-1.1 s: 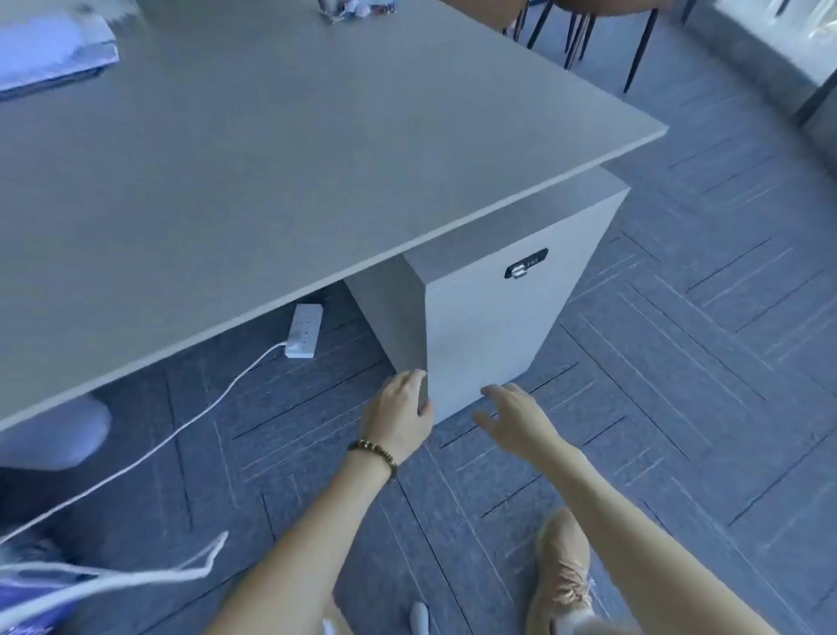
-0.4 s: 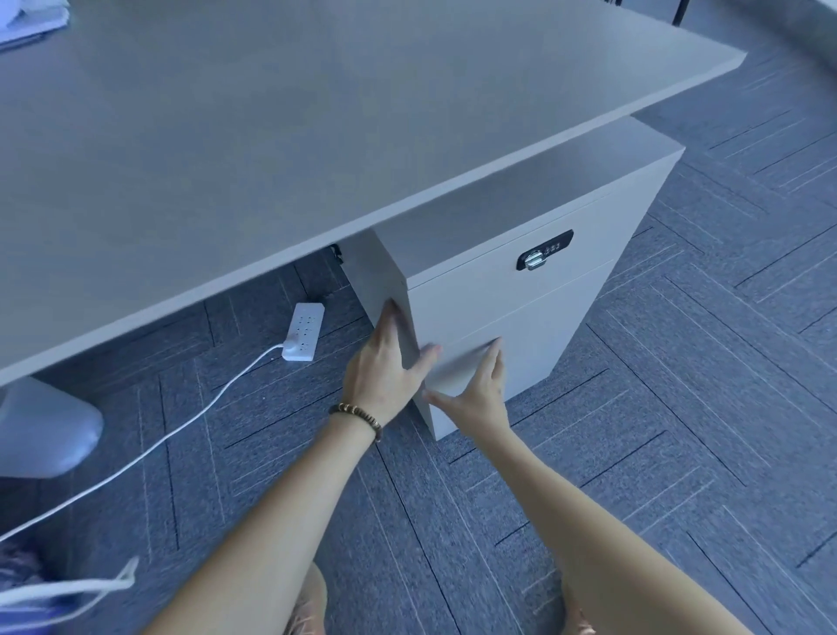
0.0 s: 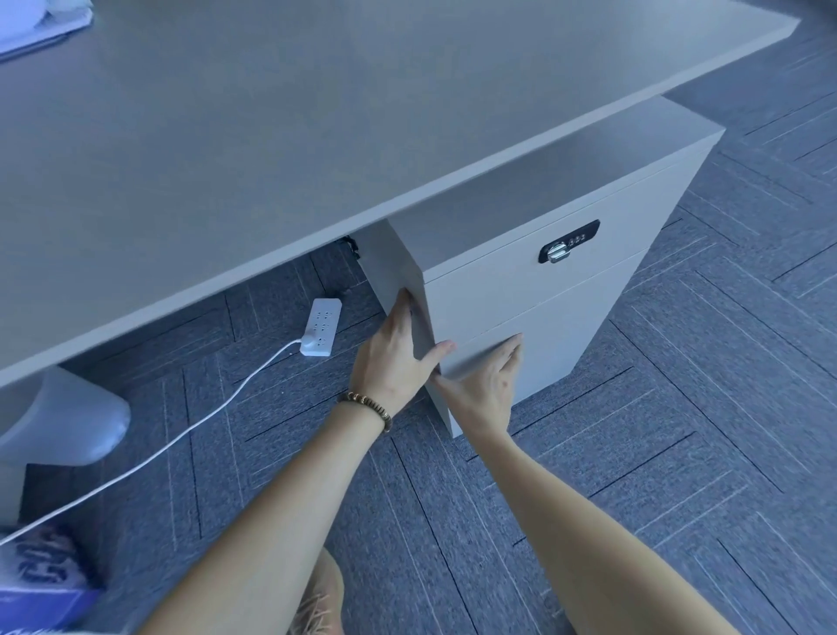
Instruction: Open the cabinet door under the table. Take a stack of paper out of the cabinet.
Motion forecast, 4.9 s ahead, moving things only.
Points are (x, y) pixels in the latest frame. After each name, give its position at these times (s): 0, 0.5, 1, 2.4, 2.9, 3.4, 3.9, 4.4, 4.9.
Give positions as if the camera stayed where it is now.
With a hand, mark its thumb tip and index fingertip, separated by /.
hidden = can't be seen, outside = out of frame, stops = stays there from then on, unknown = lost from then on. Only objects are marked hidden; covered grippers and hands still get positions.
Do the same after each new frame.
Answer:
grey cabinet door: (534, 335) (582, 380) (637, 403) (642, 348) stops
stack of white paper: hidden (488, 353) (488, 353) (488, 353) (488, 353) (488, 353) (486, 349) (498, 365) (510, 385)
left hand: (451, 340)/(402, 286) (446, 340)/(417, 318) (461, 394)/(423, 331) (502, 415)/(485, 380) (502, 391)/(489, 379) (482, 383)/(454, 374) (468, 388)/(447, 386) (480, 404)/(459, 405) (495, 418)/(463, 427)
right hand: (428, 364)/(519, 337) (529, 474)/(583, 398) (697, 533)/(674, 453) (661, 438)/(684, 387) (556, 382)/(567, 362) (523, 371)/(535, 355) (530, 368)/(535, 372) (550, 391)/(544, 383) (532, 406)/(539, 399)

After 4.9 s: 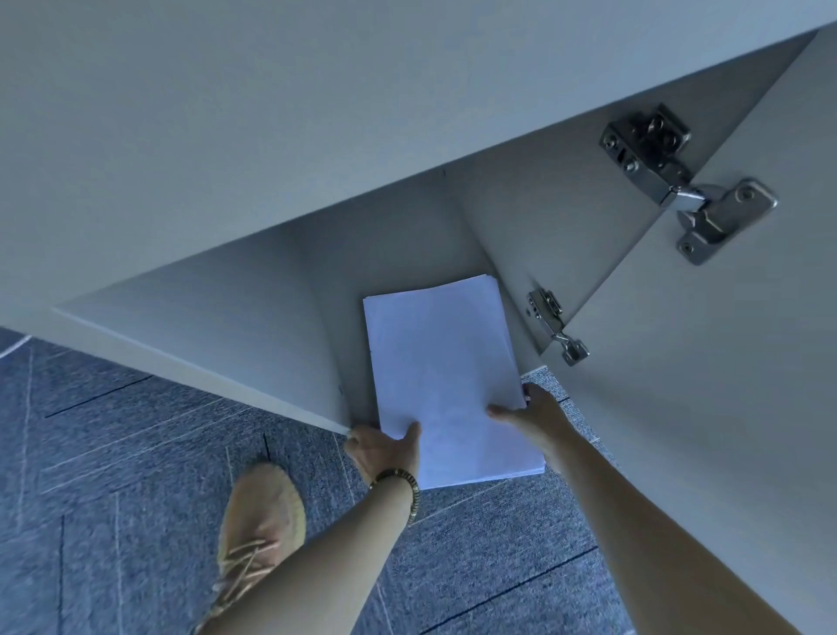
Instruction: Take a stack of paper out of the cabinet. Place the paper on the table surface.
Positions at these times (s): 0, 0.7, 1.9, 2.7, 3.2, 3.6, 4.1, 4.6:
stack of white paper: (447, 380) (507, 472) hidden hidden hidden hidden hidden hidden
left hand: (421, 426)/(371, 433) (451, 524)/(443, 500) unknown
right hand: (485, 413)/(499, 399) (561, 549)/(561, 472) unknown

